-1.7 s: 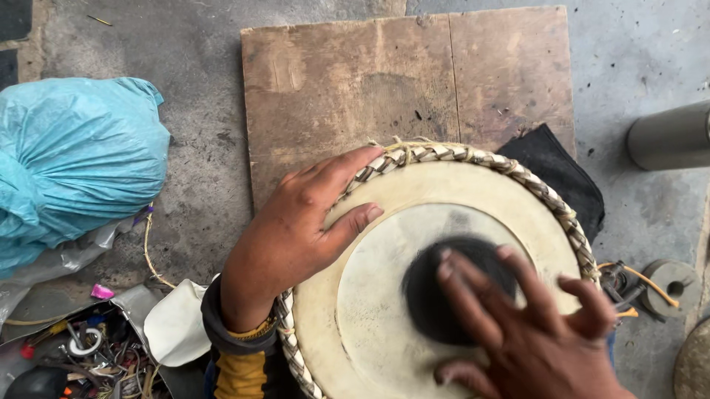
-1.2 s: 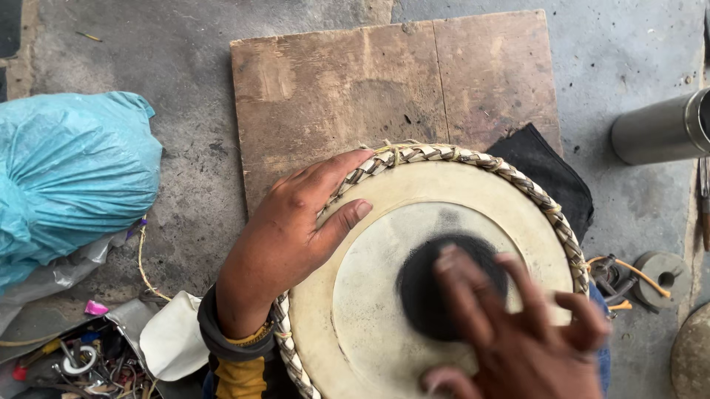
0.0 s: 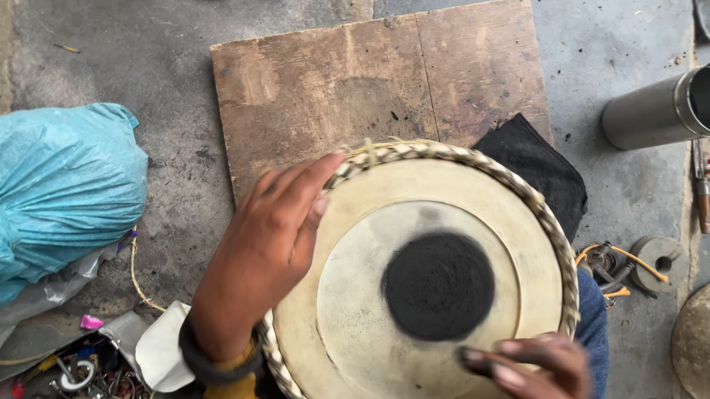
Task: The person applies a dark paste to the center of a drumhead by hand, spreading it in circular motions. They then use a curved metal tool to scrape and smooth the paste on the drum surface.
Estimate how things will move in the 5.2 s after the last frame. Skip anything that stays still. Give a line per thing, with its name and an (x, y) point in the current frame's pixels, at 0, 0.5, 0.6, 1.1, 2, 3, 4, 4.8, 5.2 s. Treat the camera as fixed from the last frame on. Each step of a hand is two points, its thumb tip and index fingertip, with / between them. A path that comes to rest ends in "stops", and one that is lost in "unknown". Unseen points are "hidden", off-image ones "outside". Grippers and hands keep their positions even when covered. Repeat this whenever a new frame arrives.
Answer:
tabla drum with black center: (419, 284) (428, 287) (428, 283) (425, 284) (428, 294) outside stops
left hand: (325, 207)/(332, 159) (364, 208)/(360, 151) (360, 208)/(359, 154) (357, 200)/(361, 149) (348, 192)/(356, 148) outside outside outside outside
right hand: (483, 361)/(493, 348) (446, 396)/(442, 320) (445, 383)/(431, 316) (418, 360)/(458, 258) (408, 366)/(452, 276) (678, 392)/(699, 362) (566, 353)/(598, 326) (551, 345)/(571, 317) (550, 332)/(549, 318)

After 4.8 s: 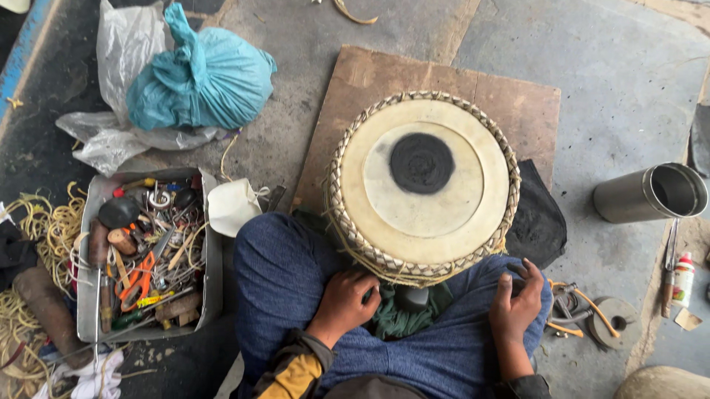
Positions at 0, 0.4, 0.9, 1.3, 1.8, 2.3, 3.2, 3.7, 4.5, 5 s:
left hand: (376, 289)/(374, 287) (422, 281)/(408, 228) (448, 266)/(421, 195) (444, 274)/(420, 197) (442, 261)/(422, 197) (448, 259)/(418, 192) (356, 182)/(309, 148) (362, 186)/(341, 164) (351, 185)/(333, 161) (351, 209)/(327, 189)
right hand: (507, 271)/(528, 260) (510, 270)/(512, 264) (511, 269)/(512, 264) (511, 268)/(512, 261) (509, 266)/(511, 261) (510, 264)/(507, 259) (504, 263)/(503, 260) (500, 261)/(503, 259) (499, 261)/(504, 258) (494, 260)/(498, 256)

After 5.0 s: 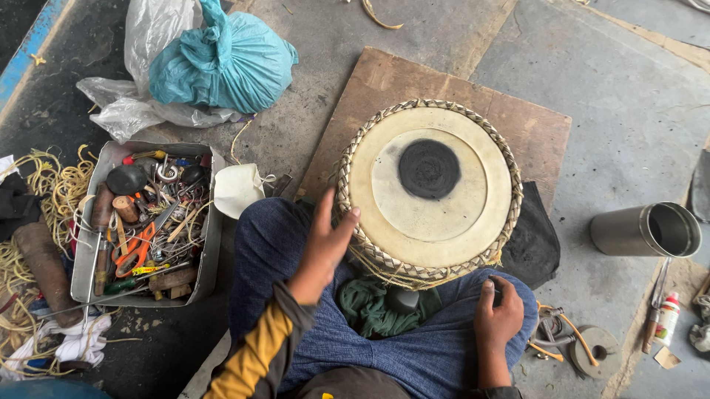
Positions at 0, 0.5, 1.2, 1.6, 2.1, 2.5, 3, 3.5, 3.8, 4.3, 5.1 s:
left hand: (356, 211)/(334, 188) (356, 211)/(343, 189) (371, 219)/(341, 205) (341, 223)/(334, 203) (339, 215)/(334, 205) (373, 240)/(359, 209) (433, 264)/(429, 239) (394, 215)/(380, 193) (390, 193)/(379, 167) (450, 168)/(429, 128) (434, 271)/(427, 217)

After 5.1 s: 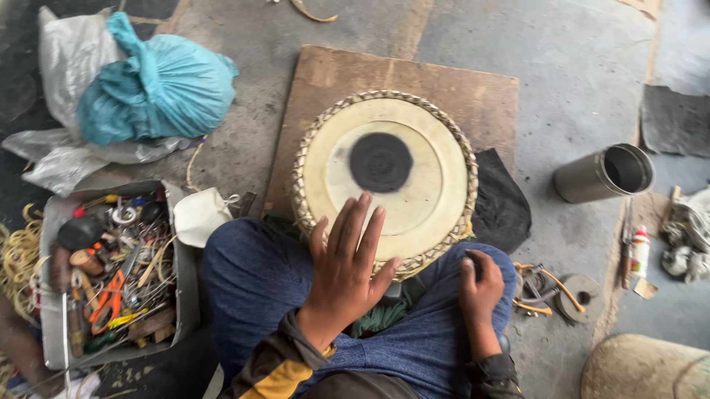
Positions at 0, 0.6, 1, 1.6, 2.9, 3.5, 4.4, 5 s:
tabla drum with black center: (385, 183) (387, 178) (386, 167) (388, 170) (381, 159) (384, 153) (374, 172) (374, 172)
curved metal scraper blade: hidden hidden hidden hidden hidden (506, 122) (470, 184) (431, 253)
left hand: (400, 259)/(381, 208) (342, 160)/(306, 122) (345, 156)/(313, 122) (349, 160)/(318, 124) (346, 153)/(317, 116) (347, 163)/(331, 132) (417, 250)/(416, 236) (415, 250)/(409, 248)
right hand: (467, 260)/(470, 254) (442, 253)/(467, 199) (396, 210)/(401, 151) (369, 211)/(384, 152) (430, 182)/(460, 139) (498, 148)/(502, 147) (474, 389)/(416, 374) (533, 376)/(432, 349)

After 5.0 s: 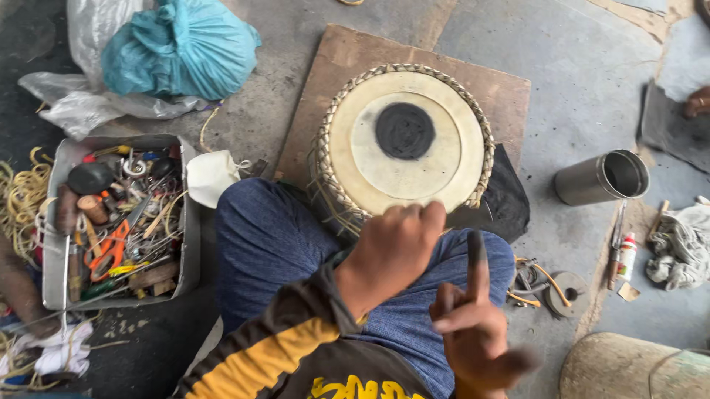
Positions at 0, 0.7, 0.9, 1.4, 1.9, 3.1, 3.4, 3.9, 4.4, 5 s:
curved metal scraper blade: (449, 231) (454, 264) (457, 267) (461, 240) (441, 206) (426, 233) (426, 227) (424, 254) stops
left hand: (433, 227)/(428, 224) (444, 259)/(439, 253) (446, 258)/(437, 259) (442, 236)/(440, 227) (423, 204)/(422, 201) (411, 239)/(410, 227) (426, 243)/(416, 209) (415, 260)/(410, 251) stops
right hand: (547, 352)/(444, 324) (574, 306)/(526, 345) (581, 304)/(523, 326) (575, 336)/(481, 355) (554, 292)/(512, 271) (468, 247)/(451, 228) (463, 246)/(448, 221) (469, 244)/(458, 222) (476, 245)/(461, 221) (479, 247)/(461, 221)

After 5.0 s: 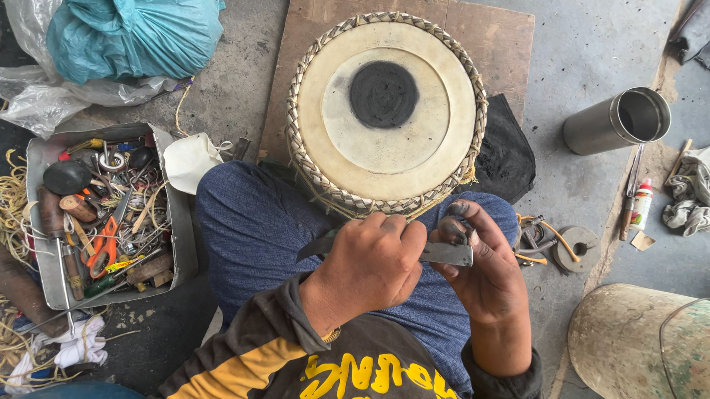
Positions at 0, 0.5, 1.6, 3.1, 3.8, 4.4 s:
curved metal scraper blade: (422, 252) (419, 238) (425, 257) (426, 239) (377, 207) (413, 191)
left hand: (411, 255)/(402, 248) (411, 250)/(403, 235) (421, 262)/(411, 245) (439, 246)/(424, 179) (440, 188)/(444, 121) (477, 181)/(493, 99)
right hand: (477, 241)/(459, 210) (481, 238)/(458, 206) (483, 242)/(453, 211) (457, 235)/(453, 225) (521, 169)/(523, 140) (477, 205)/(505, 166)

